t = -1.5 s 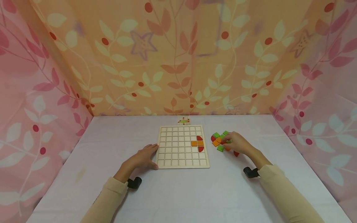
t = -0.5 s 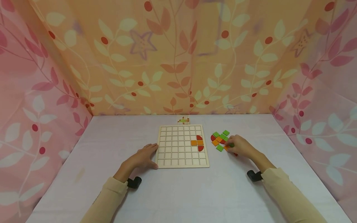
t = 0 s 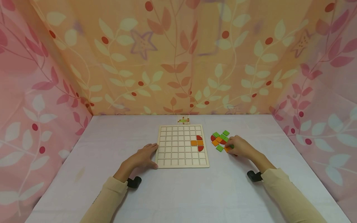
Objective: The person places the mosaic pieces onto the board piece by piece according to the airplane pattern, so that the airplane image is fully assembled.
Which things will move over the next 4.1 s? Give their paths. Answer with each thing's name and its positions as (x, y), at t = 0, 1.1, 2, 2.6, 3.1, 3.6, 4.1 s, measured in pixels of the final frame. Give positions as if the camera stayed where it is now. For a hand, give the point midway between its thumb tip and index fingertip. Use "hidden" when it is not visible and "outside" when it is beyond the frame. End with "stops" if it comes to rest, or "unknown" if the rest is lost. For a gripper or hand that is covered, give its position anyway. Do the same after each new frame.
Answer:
orange square tile: (228, 149) (228, 149) (217, 144) (203, 144) (197, 146) (194, 148) (194, 149)
right hand: (226, 151) (226, 152) (214, 146) (202, 146) (195, 148) (192, 150) (192, 150)

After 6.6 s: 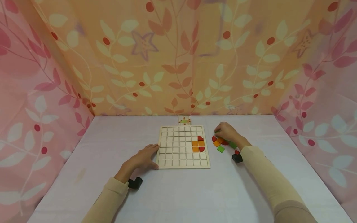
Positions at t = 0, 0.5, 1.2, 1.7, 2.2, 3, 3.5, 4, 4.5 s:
green square tile: (217, 134) (218, 132) (218, 133) (215, 133) (212, 134) (199, 137) (190, 141) (188, 143) (189, 144)
right hand: (215, 135) (216, 135) (216, 134) (214, 135) (210, 136) (197, 138) (189, 143) (186, 145) (186, 146)

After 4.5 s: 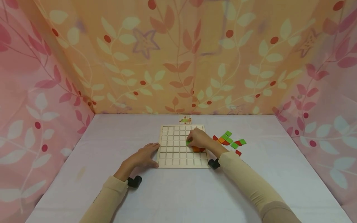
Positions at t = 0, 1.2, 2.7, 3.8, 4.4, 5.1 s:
green square tile: (228, 133) hidden (228, 134) (228, 132) (218, 135) (201, 139)
right hand: (186, 145) (214, 130) (230, 136) (227, 134) (217, 137) (198, 142)

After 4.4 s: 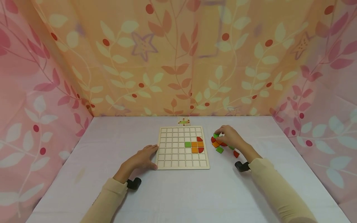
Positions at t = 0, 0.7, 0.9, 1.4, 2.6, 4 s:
green square tile: (216, 136) (199, 141) (194, 143) (188, 148) stops
right hand: (215, 138) (197, 143) (192, 145) (187, 150) (187, 151) (216, 138)

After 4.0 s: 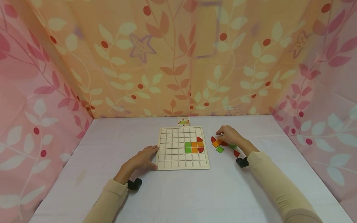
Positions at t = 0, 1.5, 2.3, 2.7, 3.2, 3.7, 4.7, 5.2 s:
green square tile: (221, 138) (229, 136) (229, 135) (224, 134) (215, 133) (204, 135) (185, 141) (182, 144)
right hand: (216, 138) (229, 136) (228, 136) (223, 135) (214, 135) (203, 137) (184, 142) (180, 145)

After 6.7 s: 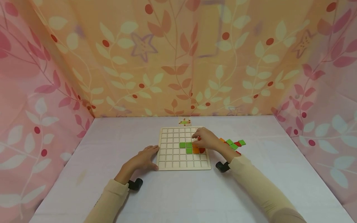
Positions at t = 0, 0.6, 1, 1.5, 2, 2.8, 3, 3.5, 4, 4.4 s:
green square tile: (221, 150) (221, 150) (221, 150) (221, 150) (222, 149) (222, 150) (222, 149) (222, 149) (219, 149) (202, 146)
right hand: (192, 142) (210, 145) (217, 149) (220, 151) (222, 152) (223, 152) (223, 152) (222, 152) (219, 150) (200, 147)

